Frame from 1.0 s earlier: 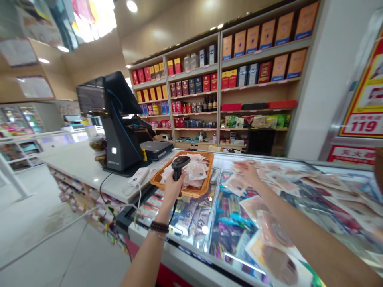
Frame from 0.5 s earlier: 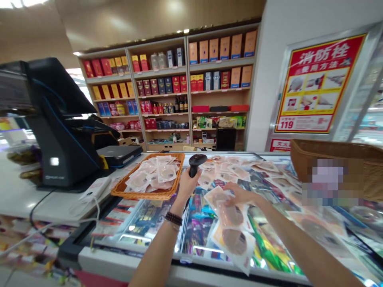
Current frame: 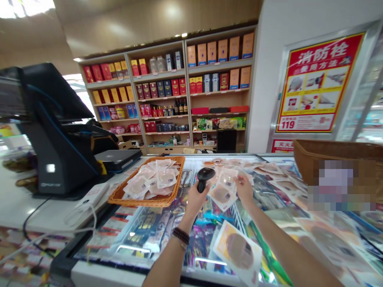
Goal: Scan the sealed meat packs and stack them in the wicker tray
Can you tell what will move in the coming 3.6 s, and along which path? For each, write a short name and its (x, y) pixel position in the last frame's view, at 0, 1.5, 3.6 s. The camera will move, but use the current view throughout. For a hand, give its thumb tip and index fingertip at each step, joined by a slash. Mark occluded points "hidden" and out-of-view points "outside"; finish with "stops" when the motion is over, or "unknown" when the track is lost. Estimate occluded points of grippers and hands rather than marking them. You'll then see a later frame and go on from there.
left hand: (211, 185)/(207, 187) (211, 186)/(206, 186) (218, 189)/(212, 190)
right hand: (235, 176)/(236, 177) (239, 173)/(244, 179) unknown

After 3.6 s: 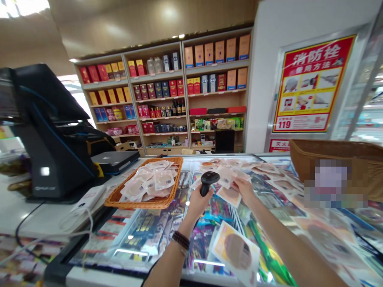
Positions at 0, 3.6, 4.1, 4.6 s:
black barcode scanner: (208, 180) (208, 180) (208, 180) (186, 167)
left hand: (216, 190)/(210, 191) (215, 188)/(209, 192) (215, 188)/(208, 192) (194, 173)/(188, 177)

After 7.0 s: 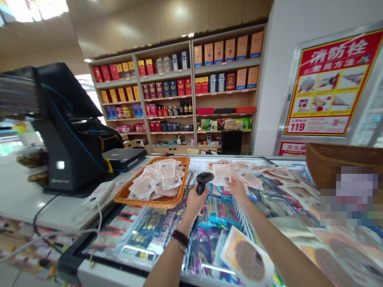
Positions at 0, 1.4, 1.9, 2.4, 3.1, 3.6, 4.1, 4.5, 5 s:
black barcode scanner: hidden (194, 168) (143, 168) (158, 170) (207, 176) (208, 182) (210, 182) stops
sealed meat pack: (221, 175) (216, 169) (190, 170) (166, 171) stops
sealed meat pack: hidden hidden hidden hidden (235, 179) (232, 181) (231, 179) (231, 178) (228, 175)
right hand: (222, 178)/(223, 178) (220, 176)/(222, 170) unknown

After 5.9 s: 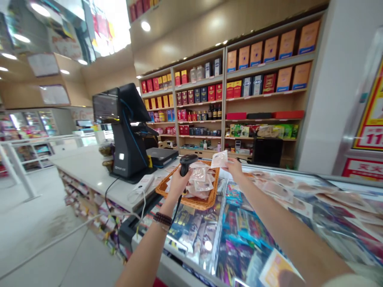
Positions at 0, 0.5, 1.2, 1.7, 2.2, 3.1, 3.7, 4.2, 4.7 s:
black barcode scanner: (187, 163) (207, 171) (234, 181) (232, 188) (233, 190) (232, 188) (243, 196) (243, 194) (197, 165)
sealed meat pack: (220, 159) (199, 172) (199, 172) (199, 172) (199, 172) (199, 172) (199, 172) (199, 172) hidden
sealed meat pack: hidden hidden (270, 200) (270, 201) (264, 205) (252, 197) (266, 188) (266, 187) (224, 160)
right hand: (223, 163)/(225, 158) (227, 172)/(226, 169) (293, 205)/(294, 198) (270, 206)/(278, 199) (268, 205)/(274, 202) (258, 196)/(262, 200) (274, 194)/(277, 196) (274, 192)/(277, 194) (228, 161)/(232, 162)

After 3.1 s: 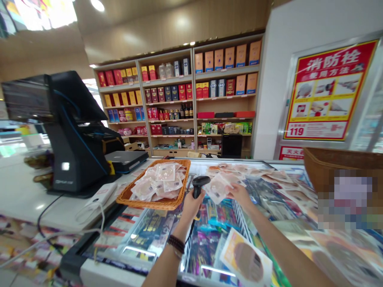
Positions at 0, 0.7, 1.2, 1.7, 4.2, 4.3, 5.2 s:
black barcode scanner: (199, 183) (209, 189) (208, 187) (163, 166) (208, 182) (208, 182) (171, 167)
sealed meat pack: (218, 188) (228, 178) (228, 177) (193, 157) (158, 169) stops
sealed meat pack: hidden (220, 194) (220, 194) hidden hidden hidden (199, 159)
left hand: (208, 190)/(201, 195) (217, 197)/(209, 199) (215, 195)/(208, 199) (167, 172)/(160, 179) (214, 189)/(208, 194) (214, 189)/(208, 194) (178, 173)/(174, 179)
right hand: (221, 186)/(225, 189) (233, 182)/(236, 183) (233, 180)/(236, 182) (196, 158)/(199, 159) unknown

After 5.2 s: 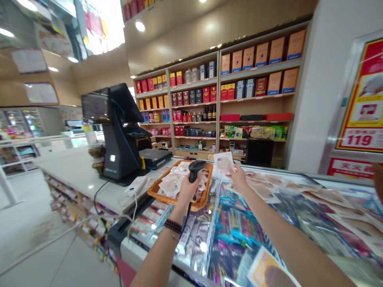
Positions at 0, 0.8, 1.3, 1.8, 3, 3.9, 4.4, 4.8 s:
black barcode scanner: (196, 168) (185, 173) (214, 173) (230, 184) (236, 191) (174, 167) (170, 174) (209, 174)
sealed meat pack: (224, 163) (195, 176) (195, 176) (195, 176) (195, 176) (195, 176) hidden hidden
sealed meat pack with yellow label: (272, 273) (272, 273) (260, 241) hidden (254, 184) (203, 156) (194, 176) (194, 176)
left hand: (203, 175)/(198, 180) (191, 179)/(186, 185) (224, 181)/(216, 184) (241, 193)/(232, 195) (244, 201)/(236, 202) (179, 175)/(175, 178) (177, 181)/(172, 187) (218, 180)/(212, 185)
right hand: (226, 167)/(228, 165) (247, 206)/(241, 196) (256, 229)/(264, 226) unknown

